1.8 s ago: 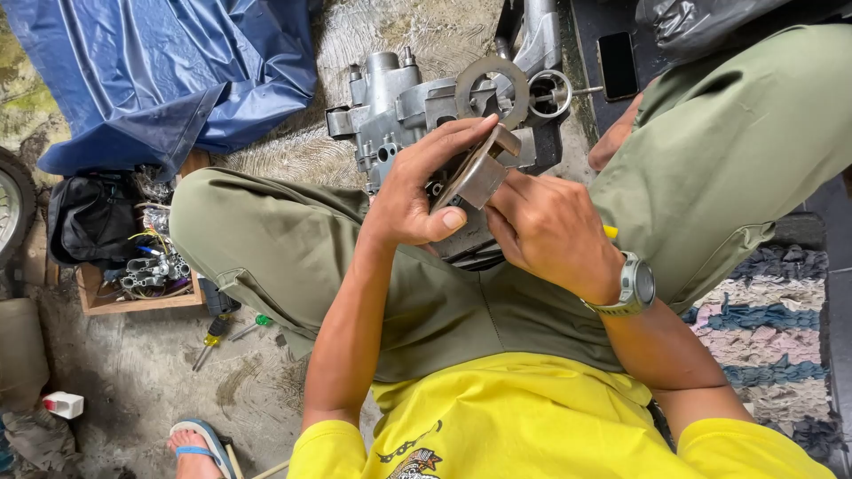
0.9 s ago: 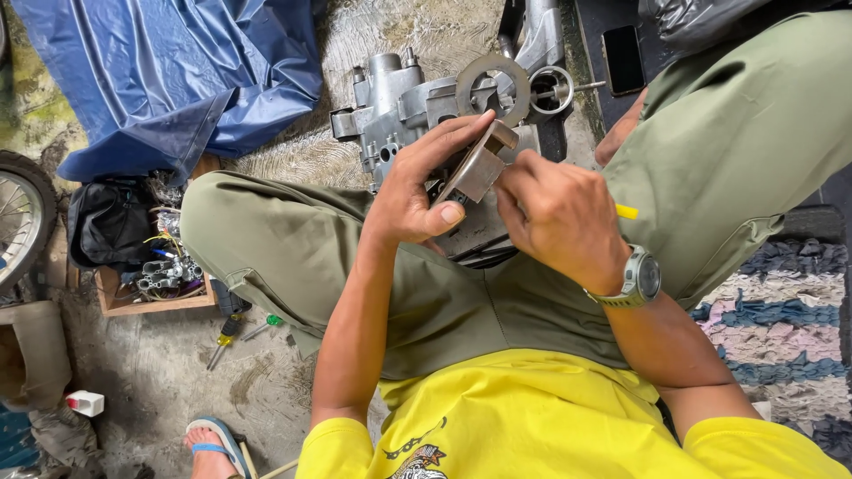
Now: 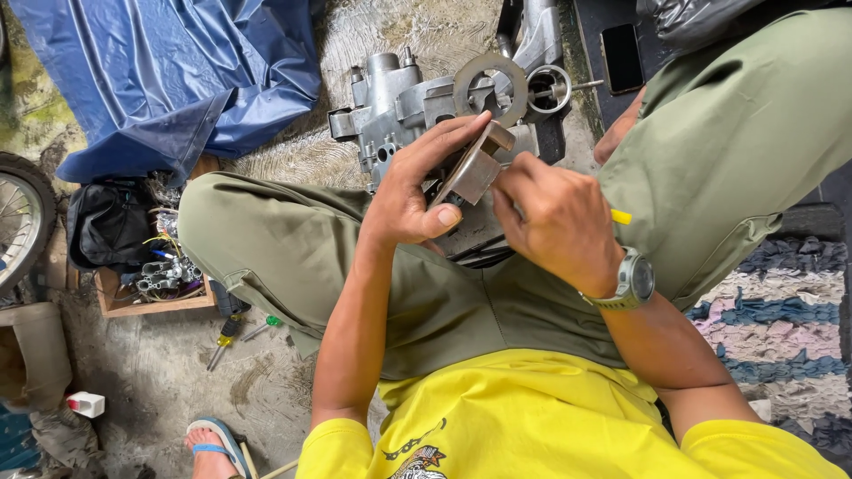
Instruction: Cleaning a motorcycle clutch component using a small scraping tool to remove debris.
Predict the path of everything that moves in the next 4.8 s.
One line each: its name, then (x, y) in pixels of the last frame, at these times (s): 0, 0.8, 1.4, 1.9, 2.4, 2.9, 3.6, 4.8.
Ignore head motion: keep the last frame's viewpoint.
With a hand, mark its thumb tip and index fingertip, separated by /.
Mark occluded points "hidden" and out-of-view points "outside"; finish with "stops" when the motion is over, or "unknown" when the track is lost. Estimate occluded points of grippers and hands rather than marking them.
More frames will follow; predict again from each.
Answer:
yellow-handled scraping tool: (618, 216) (613, 217) (603, 226) (609, 225) (611, 219) stops
right hand: (498, 184)/(506, 197) (498, 188)/(504, 203) (485, 198)/(495, 215) (490, 193)/(503, 213) (496, 187)/(500, 208) (498, 189)/(504, 204) (499, 185)/(504, 202) (488, 192)/(506, 213)

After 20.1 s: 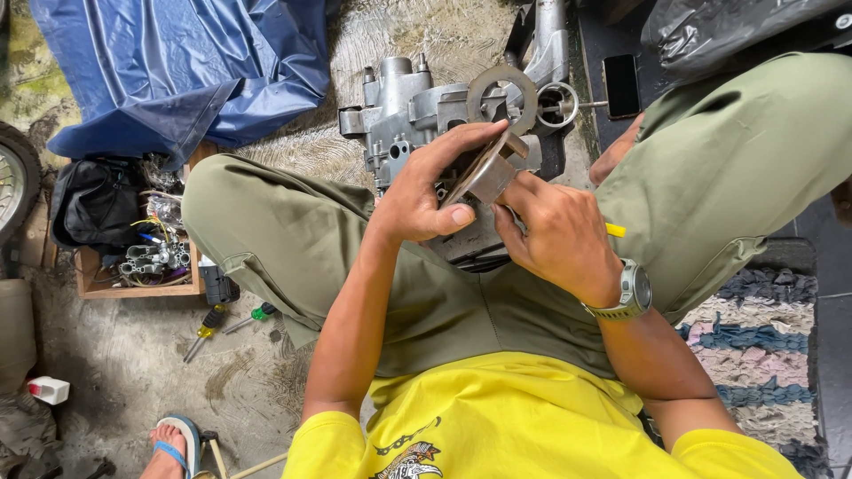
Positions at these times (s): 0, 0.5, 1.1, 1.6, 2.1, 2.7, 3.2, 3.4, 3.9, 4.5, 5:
round metal clutch component: (489, 170) (488, 169) (487, 169) (488, 169) (489, 168) (488, 169) (489, 168) (488, 167) (504, 149) (507, 146) (508, 143)
yellow-handled scraping tool: (612, 229) (615, 229) (613, 228) (614, 228) (616, 230) (615, 228) (616, 226) (618, 223) (632, 205) stops
left hand: (470, 225)/(499, 128) (471, 224)/(500, 127) (470, 225)/(499, 128) (470, 222)/(500, 126) (472, 223)/(500, 126) (472, 223)/(500, 126) (474, 220)/(502, 126) (475, 217)/(501, 122) (481, 204)/(513, 102) (488, 194)/(517, 98) (489, 193)/(519, 100)
right hand: (499, 204)/(509, 214) (502, 203)/(510, 212) (499, 204)/(507, 213) (501, 201)/(509, 210) (504, 199)/(509, 207) (502, 200)/(507, 209) (504, 198)/(508, 205) (506, 194)/(511, 203) (509, 183)/(517, 187) stops

